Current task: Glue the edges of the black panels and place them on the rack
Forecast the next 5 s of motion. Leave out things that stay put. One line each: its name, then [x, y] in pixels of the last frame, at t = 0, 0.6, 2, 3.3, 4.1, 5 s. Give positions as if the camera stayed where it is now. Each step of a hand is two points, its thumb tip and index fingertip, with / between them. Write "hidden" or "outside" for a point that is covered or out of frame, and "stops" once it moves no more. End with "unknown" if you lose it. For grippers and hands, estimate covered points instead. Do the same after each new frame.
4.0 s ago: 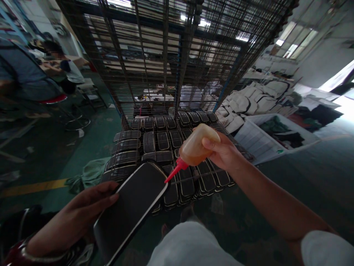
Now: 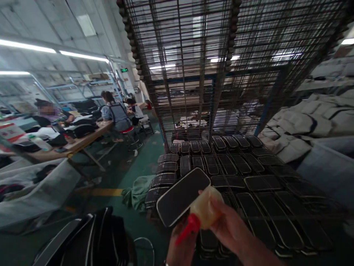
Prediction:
glue squeeze bottle with red nozzle: [205, 209] [207, 211] [236, 169] [227, 203] [226, 227] [226, 185]
black panel with white edging: [183, 197] [184, 214] [180, 228] [182, 222] [177, 213] [195, 217]
left hand: [188, 221]/[186, 207] [182, 224]/[184, 206] [168, 239]/[176, 214] [181, 225]/[185, 211] [178, 213]/[175, 208] [195, 227]/[194, 208]
right hand: [213, 199]/[206, 197] [207, 193]/[200, 195] [240, 166]/[235, 155] [230, 198]/[229, 188] [233, 228]/[230, 205] [228, 185]/[228, 174]

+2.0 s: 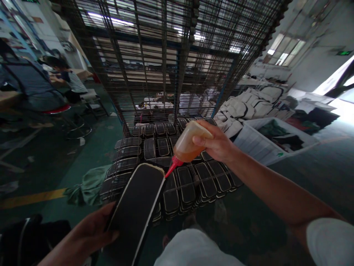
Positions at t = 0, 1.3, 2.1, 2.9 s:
glue squeeze bottle with red nozzle: [190, 143] [182, 176] [180, 197] [182, 161]
black panel with white edging: [134, 213] [137, 207] [132, 199] [152, 198]
left hand: [119, 229]/[130, 201] [135, 211]/[141, 195] [132, 199]/[130, 194] [151, 206]/[152, 189]
right hand: [193, 138]/[190, 130] [185, 171]/[185, 163] [185, 196]/[185, 178] [184, 161]/[185, 151]

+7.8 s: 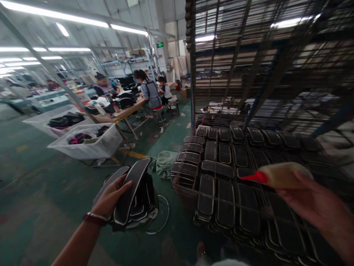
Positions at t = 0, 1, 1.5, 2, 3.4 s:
glue squeeze bottle with red nozzle: [280, 177] [296, 169] [292, 167] [280, 159] [291, 165]
black panel with white edging: [132, 189] [201, 221] [202, 216] [199, 211] [205, 196]
left hand: [134, 181]/[134, 175] [199, 203]/[204, 200] [201, 197]/[204, 193] [196, 192]/[199, 189] [204, 186]/[199, 176]
right hand: [288, 170]/[283, 167] [319, 174]/[291, 150] [322, 172]/[286, 150] [294, 155]/[277, 147] [308, 159]/[295, 159]

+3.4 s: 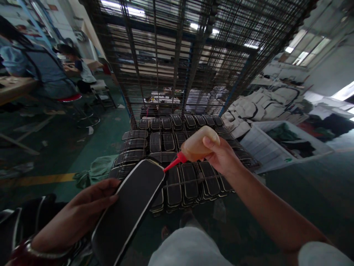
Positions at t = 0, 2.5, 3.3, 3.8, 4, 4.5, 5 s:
glue squeeze bottle with red nozzle: [197, 146] [187, 180] [170, 186] [173, 178] [182, 178] [188, 170] [198, 132]
black panel with white edging: [129, 209] [132, 178] [136, 164] [148, 176] [153, 182] [146, 183] [141, 198]
left hand: [124, 200]/[123, 186] [121, 185]/[119, 169] [138, 174]/[134, 171] unknown
right hand: [204, 139]/[200, 139] [195, 181]/[197, 164] [181, 176]/[174, 176] [183, 167]/[173, 168] [189, 164]/[179, 167] [193, 159]/[187, 159] [204, 126]/[200, 119]

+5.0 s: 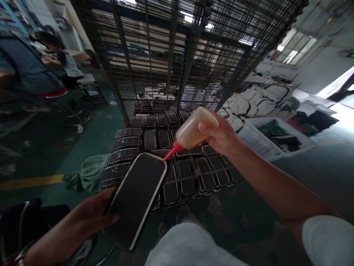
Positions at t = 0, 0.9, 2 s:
glue squeeze bottle with red nozzle: [195, 130] [194, 145] [192, 188]
black panel with white edging: [136, 199] [138, 194] [137, 188]
left hand: [120, 218]/[133, 192] [131, 206]/[139, 184] [135, 191]/[136, 180]
right hand: [200, 123]/[196, 117] [198, 139]/[197, 137] [198, 193]/[195, 168]

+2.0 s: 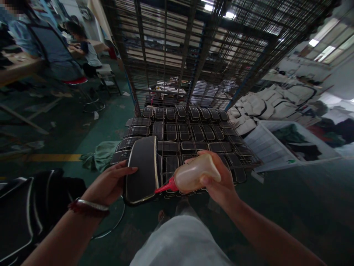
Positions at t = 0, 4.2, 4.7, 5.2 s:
glue squeeze bottle with red nozzle: [194, 174] [181, 151] [179, 152] [177, 153]
left hand: [141, 171]/[142, 162] outside outside outside
right hand: [199, 178]/[198, 157] [183, 152]/[185, 148] unknown

